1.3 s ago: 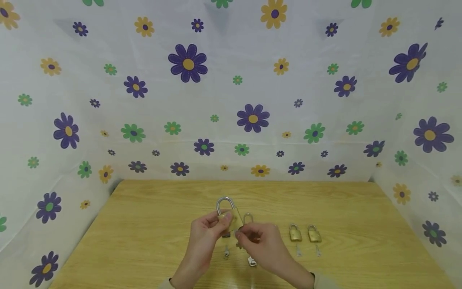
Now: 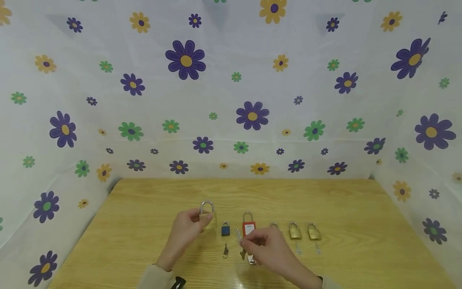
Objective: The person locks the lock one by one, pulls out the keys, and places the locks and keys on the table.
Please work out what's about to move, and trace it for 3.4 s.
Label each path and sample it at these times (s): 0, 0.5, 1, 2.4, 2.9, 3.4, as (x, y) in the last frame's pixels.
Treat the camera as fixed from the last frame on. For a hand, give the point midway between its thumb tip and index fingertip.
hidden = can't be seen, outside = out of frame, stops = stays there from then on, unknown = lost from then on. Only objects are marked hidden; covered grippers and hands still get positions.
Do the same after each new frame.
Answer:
bunch of keys on a ring: (242, 246) (241, 247) (238, 249) (199, 252) (198, 256) (197, 258)
left hand: (207, 212) (201, 218) (197, 221) stops
right hand: (232, 238) (232, 239) (229, 241) (195, 242) (196, 245) (194, 247)

